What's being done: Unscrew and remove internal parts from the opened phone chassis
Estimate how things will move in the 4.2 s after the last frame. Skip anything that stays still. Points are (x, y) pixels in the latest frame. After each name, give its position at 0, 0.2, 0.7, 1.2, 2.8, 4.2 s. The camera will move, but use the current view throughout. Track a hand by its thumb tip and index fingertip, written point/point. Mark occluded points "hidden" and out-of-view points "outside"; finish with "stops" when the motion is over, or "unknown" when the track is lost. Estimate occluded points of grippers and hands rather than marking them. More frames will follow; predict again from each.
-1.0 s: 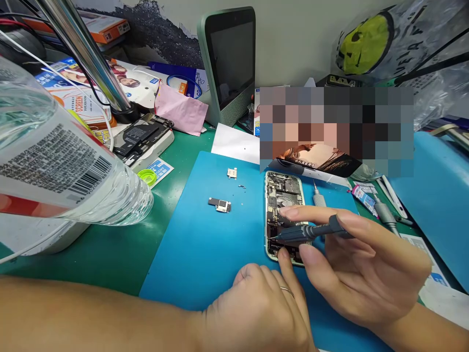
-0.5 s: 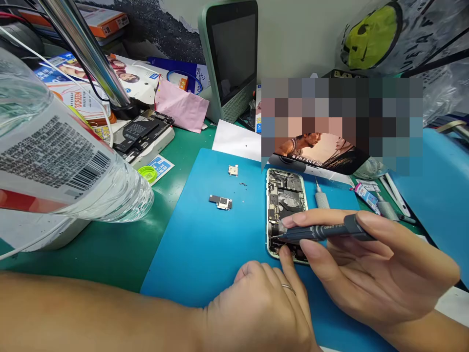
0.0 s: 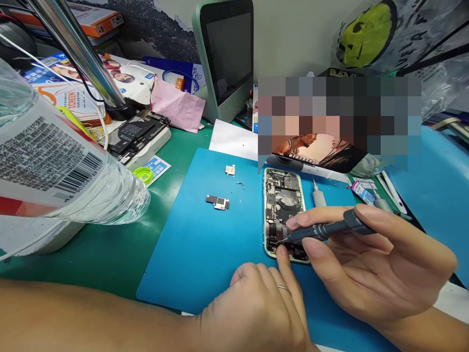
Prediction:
dark gray precision screwdriver: (322, 231) (324, 231) (324, 228) (328, 227) outside (340, 213)
left hand: (318, 312)/(285, 255) (319, 316)/(287, 253) (318, 324)/(282, 254) (323, 329)/(283, 255) (311, 328)/(282, 273) (308, 334)/(290, 262)
right hand: (305, 234)/(358, 201) (307, 235)/(359, 202) (306, 232)/(357, 206) (311, 235)/(367, 203) outside (369, 229)/(342, 222)

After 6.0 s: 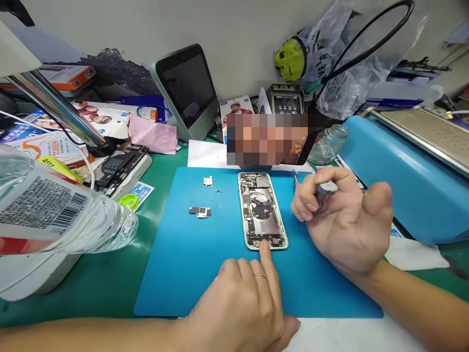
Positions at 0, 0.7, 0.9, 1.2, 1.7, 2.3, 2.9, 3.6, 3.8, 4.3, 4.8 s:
light gray precision screwdriver: (325, 195) (291, 211) (303, 205) (360, 196) (336, 210) (297, 221) (291, 227) (263, 229) (260, 228) (257, 231) (256, 230)
left hand: (288, 304)/(267, 249) (297, 311)/(271, 247) (303, 312)/(272, 247) (301, 309)/(273, 246) (298, 310)/(268, 246) (304, 306)/(266, 246) (290, 301)/(264, 254) (292, 302)/(263, 255) (287, 298)/(262, 254) stops
right hand: (368, 175)/(321, 186) (300, 197)/(292, 230) (315, 193)/(303, 230) (397, 180)/(351, 229) (306, 220)/(290, 202) (290, 235)/(343, 174) (277, 241)/(319, 216) (261, 237)/(280, 213) (258, 235)/(275, 210) (258, 235)/(272, 216) (259, 236)/(267, 220)

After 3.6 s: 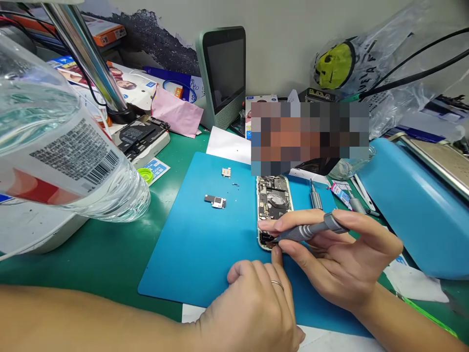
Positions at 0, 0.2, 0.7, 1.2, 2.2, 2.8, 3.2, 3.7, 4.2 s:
left hand: (300, 309)/(273, 257) (296, 304)/(273, 256) (298, 301)/(274, 254) (299, 304)/(273, 254) (299, 300)/(273, 257) (297, 300)/(274, 254) (299, 301)/(275, 252) (306, 310)/(272, 261) (311, 313)/(265, 278)
right hand: (285, 239)/(331, 218) (282, 237)/(327, 214) (281, 236)/(325, 220) (280, 238)/(324, 223) (287, 238)/(317, 215) (288, 237)/(326, 218) (291, 234)/(328, 215) (295, 236)/(340, 216) (304, 244)/(334, 230)

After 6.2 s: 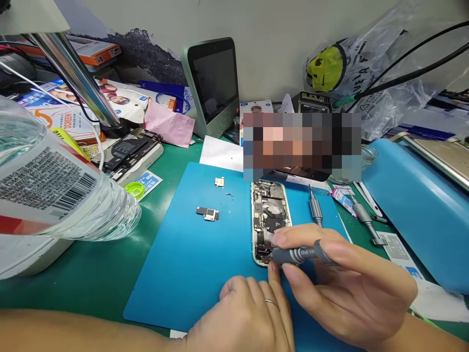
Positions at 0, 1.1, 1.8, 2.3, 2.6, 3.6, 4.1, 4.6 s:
left hand: (303, 337)/(262, 291) (303, 338)/(269, 273) (305, 336)/(267, 275) (306, 337)/(268, 272) (304, 332)/(268, 272) (300, 330)/(261, 286) (305, 319)/(262, 296) (271, 289)/(261, 305)
right hand: (292, 258)/(316, 240) (292, 256)/(331, 234) (290, 257)/(320, 235) (290, 255)/(321, 230) (290, 254)/(322, 229) (294, 261)/(319, 235) (296, 262)/(312, 241) (301, 263)/(311, 242)

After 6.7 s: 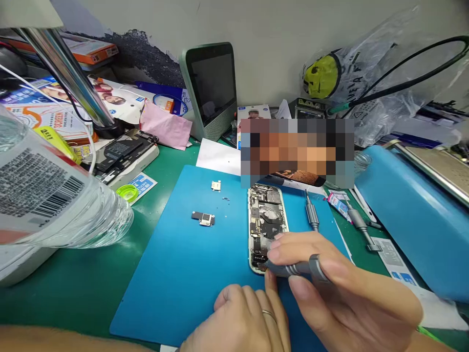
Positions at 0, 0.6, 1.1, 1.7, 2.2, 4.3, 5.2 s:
light gray precision screwdriver: (292, 268) (294, 266) hidden hidden (298, 225) stops
left hand: (268, 298)/(259, 298) (302, 341)/(263, 289) outside/(257, 311) (290, 351)/(276, 279) (280, 347)/(273, 281) unknown
right hand: (299, 272)/(327, 259) (298, 272)/(337, 262) unknown

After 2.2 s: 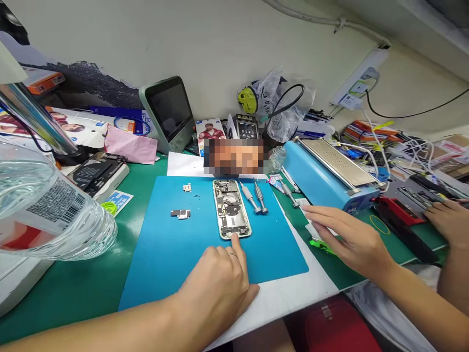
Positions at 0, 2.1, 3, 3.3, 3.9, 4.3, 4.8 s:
left hand: (248, 278)/(238, 241) outside (259, 334)/(257, 343) (261, 334)/(258, 339) (267, 340)/(259, 334) (267, 335)/(251, 317) (267, 333)/(251, 338)
right hand: (314, 225)/(301, 217) (331, 249)/(333, 231) stops

